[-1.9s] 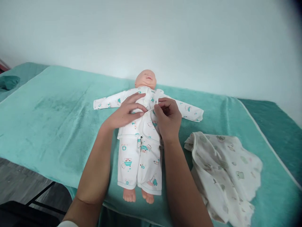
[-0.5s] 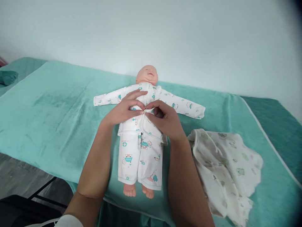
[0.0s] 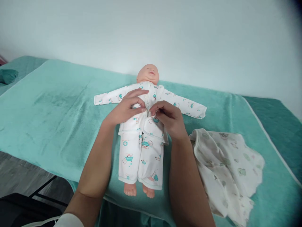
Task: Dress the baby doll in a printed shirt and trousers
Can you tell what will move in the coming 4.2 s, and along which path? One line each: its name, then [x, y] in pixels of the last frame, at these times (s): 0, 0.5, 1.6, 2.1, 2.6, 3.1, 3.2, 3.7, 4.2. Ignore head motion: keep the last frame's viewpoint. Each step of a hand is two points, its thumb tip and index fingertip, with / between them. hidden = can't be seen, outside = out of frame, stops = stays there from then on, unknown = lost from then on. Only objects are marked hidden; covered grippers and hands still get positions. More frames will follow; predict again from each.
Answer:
white shirt with teal print: [149, 105] [165, 108] [167, 115] [172, 115] [171, 128] [171, 120] [171, 121] [125, 104] [122, 108]
left hand: [148, 109]/[144, 111] [129, 85]/[128, 91] [125, 90]/[124, 92] [115, 90]/[116, 92] [124, 93]/[128, 87] [117, 94]/[122, 88] [117, 94]/[122, 88] [117, 94]/[122, 89] [116, 95]/[121, 90]
right hand: [155, 113]/[151, 113] [175, 107]/[171, 103] [167, 108]/[162, 97] [182, 113]/[176, 99] [169, 104]/[165, 93] [172, 97]/[169, 93] [164, 93]/[163, 87] [129, 95]/[127, 90] [125, 98]/[124, 95]

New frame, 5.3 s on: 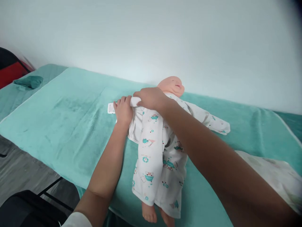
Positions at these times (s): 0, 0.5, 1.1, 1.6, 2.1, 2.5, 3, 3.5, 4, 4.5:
baby doll: [160, 122] [164, 120] [164, 120] [162, 119] [157, 116] [154, 115] [153, 113] [148, 117] [156, 120] [156, 122]
white shirt with teal print: [136, 122] [137, 122] [137, 125] [190, 135] [186, 134] [186, 131] [184, 128] [182, 128] [188, 135] [191, 135]
left hand: [128, 106]/[132, 97] [125, 107]/[129, 97] [135, 105]/[141, 96] [192, 113]/[190, 115] [190, 114]/[188, 111] [183, 113]/[184, 111] [180, 108]/[185, 107] [174, 101]/[181, 99] [192, 108]/[190, 106] [159, 105]/[153, 104]
right hand: [139, 103]/[136, 99] [192, 118]/[187, 107] [191, 118]/[189, 106] [195, 113]/[197, 104] [195, 113]/[195, 106] [197, 114]/[196, 106] [206, 115]/[200, 111] [207, 117]/[205, 112] [210, 110]/[206, 105] [168, 114]/[168, 104]

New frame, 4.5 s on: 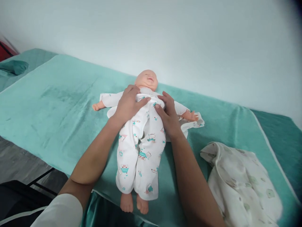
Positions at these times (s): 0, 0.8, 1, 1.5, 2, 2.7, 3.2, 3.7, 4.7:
white trousers with teal print: [141, 145] [138, 154] [137, 157] [137, 165] [138, 157] [138, 160] [136, 165] [136, 165] [137, 162]
left hand: [148, 97]/[143, 96] [143, 106]/[132, 111] [133, 114]/[125, 116] [129, 130]/[121, 130] [131, 127]/[124, 119] [126, 139]/[120, 133] [126, 157]/[117, 148] [131, 198]/[121, 161] [132, 183]/[126, 153]
right hand: [156, 106]/[158, 97] [156, 116]/[169, 124] [157, 129]/[165, 130] [154, 138]/[162, 141] [151, 138]/[158, 131] [152, 145]/[157, 142] [147, 162]/[153, 160] [132, 190]/[151, 163] [136, 179]/[150, 165]

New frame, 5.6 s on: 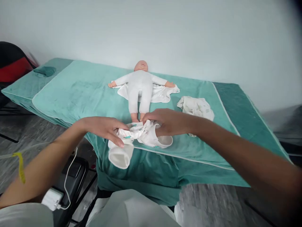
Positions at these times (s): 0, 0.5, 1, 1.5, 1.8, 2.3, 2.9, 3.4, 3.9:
baby doll: [141, 84] [141, 84] [141, 84] [141, 84] [141, 84] [141, 84] [141, 84] [141, 84] [132, 75]
white trousers with teal print: [138, 137] [121, 145] [115, 178] [127, 136] [118, 120] [115, 85] [118, 102] [116, 98] [116, 98]
left hand: [124, 147]/[126, 140] [112, 141]/[112, 137] [107, 159]/[89, 138] [98, 128]/[86, 123] [70, 77]/[64, 85] [128, 107]/[113, 84] [114, 98]/[112, 97] [131, 94]/[128, 90] [129, 77]/[129, 81]
right hand: [152, 133]/[146, 128] [142, 153]/[150, 142] [121, 176]/[156, 143] [146, 110]/[178, 104] [130, 79]/[165, 97] [113, 56]/[128, 60] [122, 89]/[124, 88] [146, 74]/[154, 69] unknown

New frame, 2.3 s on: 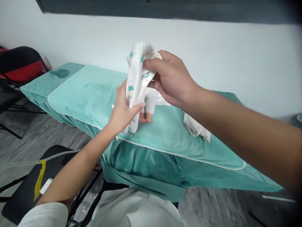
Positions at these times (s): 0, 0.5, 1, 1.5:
baby doll: [150, 100] [150, 100] [150, 100] [139, 70]
white trousers with teal print: [137, 82] [128, 102] [126, 98] [126, 98]
left hand: [144, 101]/[133, 83] [125, 98]/[123, 97] [139, 95]/[137, 92] [139, 81]/[137, 84]
right hand: [142, 60]/[152, 64] [132, 91]/[134, 90] [152, 80]/[159, 76] unknown

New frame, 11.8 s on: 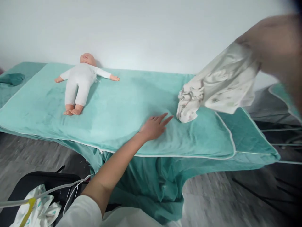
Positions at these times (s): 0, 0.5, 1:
left hand: [165, 127]/[172, 117] [164, 130]/[167, 120] [156, 99]/[142, 82]

